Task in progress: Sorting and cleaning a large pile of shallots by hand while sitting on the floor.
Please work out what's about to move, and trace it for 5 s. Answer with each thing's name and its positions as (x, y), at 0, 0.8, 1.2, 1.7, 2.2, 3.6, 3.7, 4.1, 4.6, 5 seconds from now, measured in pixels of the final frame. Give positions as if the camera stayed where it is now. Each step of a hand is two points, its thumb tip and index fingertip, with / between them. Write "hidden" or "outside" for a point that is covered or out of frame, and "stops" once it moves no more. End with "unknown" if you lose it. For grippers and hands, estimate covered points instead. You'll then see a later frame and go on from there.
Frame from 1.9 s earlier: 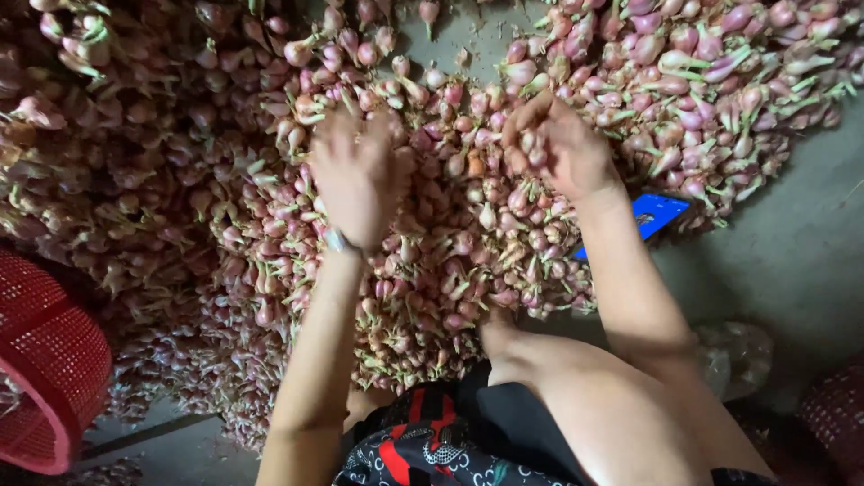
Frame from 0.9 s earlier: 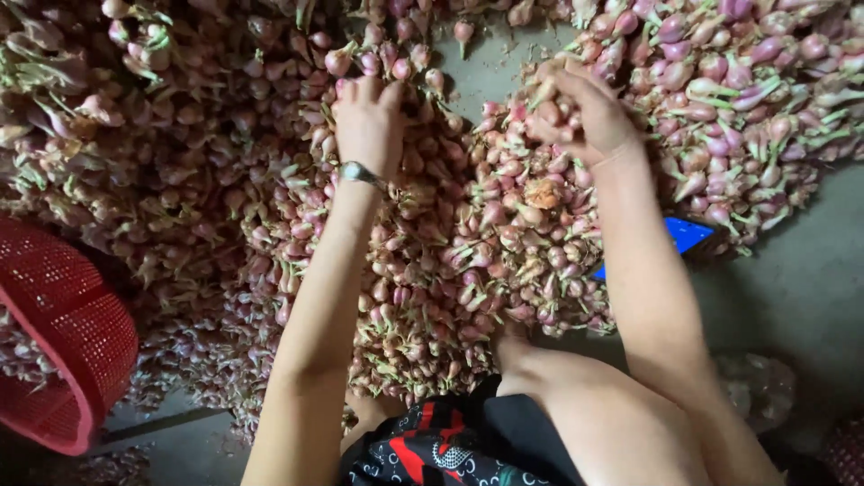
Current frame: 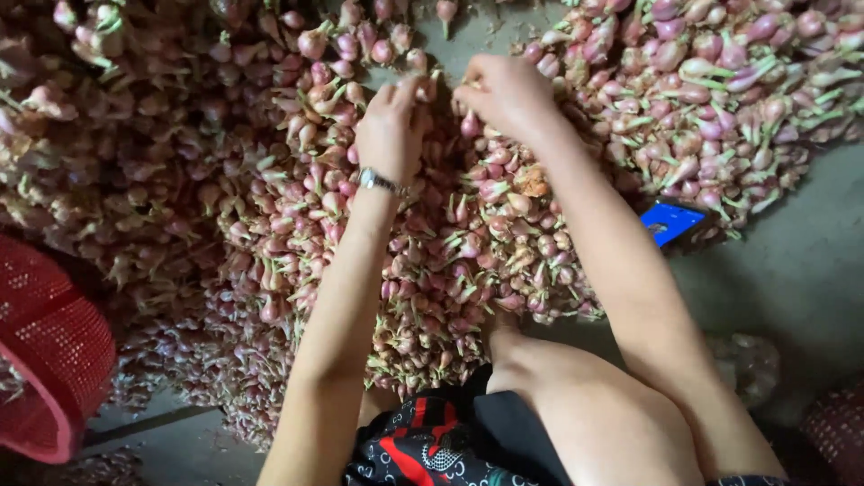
handful of shallots: (466, 97) (512, 93) (542, 90) hidden hidden hidden hidden hidden hidden hidden
large pink shallot: (471, 124) (471, 124) (471, 124) (471, 124) (459, 64) hidden hidden hidden hidden hidden
left hand: (415, 112)/(417, 72) (457, 181)/(471, 170) (389, 128)/(405, 109) (363, 144)/(366, 130) (437, 125)/(430, 124) (167, 203)/(128, 140) (296, 117)/(248, 81) (356, 109)/(306, 54) (337, 109)/(291, 84) (413, 138)/(397, 122)
right hand: (466, 87)/(471, 87) (491, 81)/(486, 83) (543, 51)/(526, 61) (485, 101)/(485, 96) (483, 66)/(474, 47) (426, 128)/(424, 120) (444, 135)/(440, 129) (528, 57)/(528, 38) (408, 126)/(404, 95) (409, 133)/(409, 110)

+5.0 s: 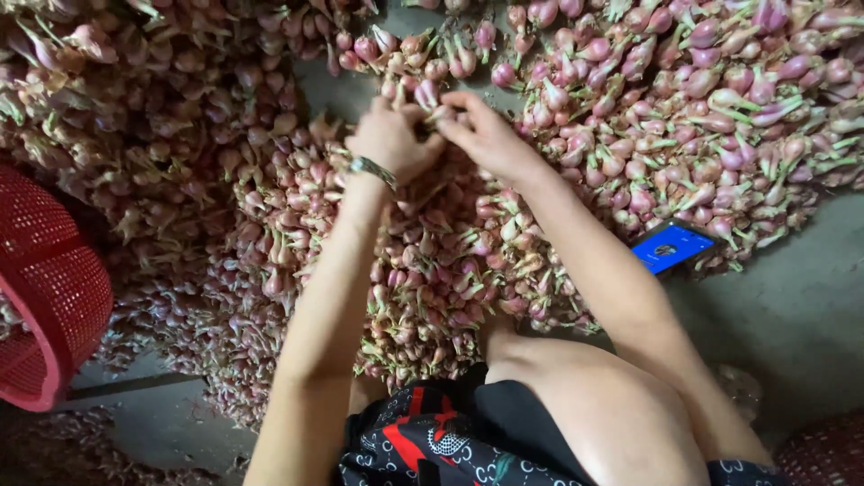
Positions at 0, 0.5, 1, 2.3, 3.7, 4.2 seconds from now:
small bunch of pale shallots: (435, 113) (654, 43) hidden hidden hidden hidden
shallot with pale green stem: hidden hidden hidden hidden (413, 175) (406, 201)
left hand: (442, 130)/(426, 113) (399, 57)/(409, 21) (394, 60)/(397, 40) (350, 105)/(357, 83) (402, 184)/(398, 163) (405, 209)/(407, 200)
right hand: (443, 122)/(443, 101) (619, 55)/(645, 12) (474, 92)/(445, 69) (474, 70)/(470, 61) (422, 171)/(419, 164) (459, 216)/(447, 186)

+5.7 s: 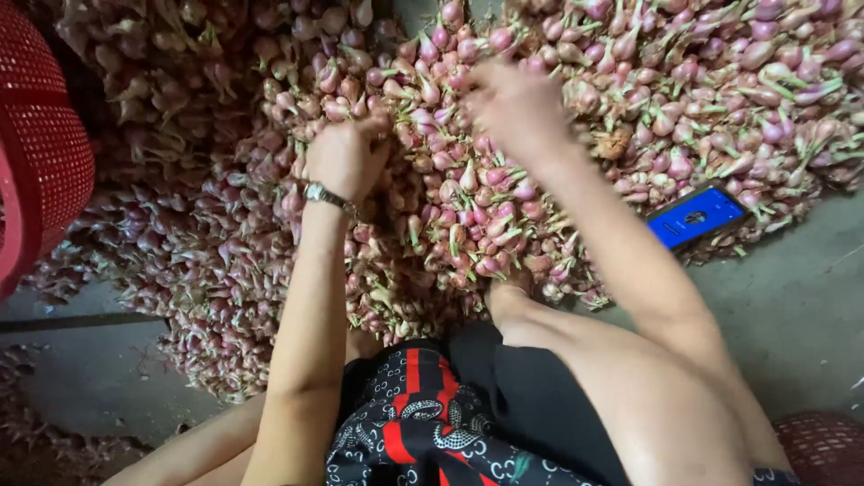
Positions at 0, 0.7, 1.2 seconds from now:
left hand: (380, 133)/(388, 123) (395, 102)/(395, 103) (373, 129)/(376, 143)
right hand: (475, 93)/(470, 61) (573, 131)/(578, 118) (478, 163)/(472, 154)

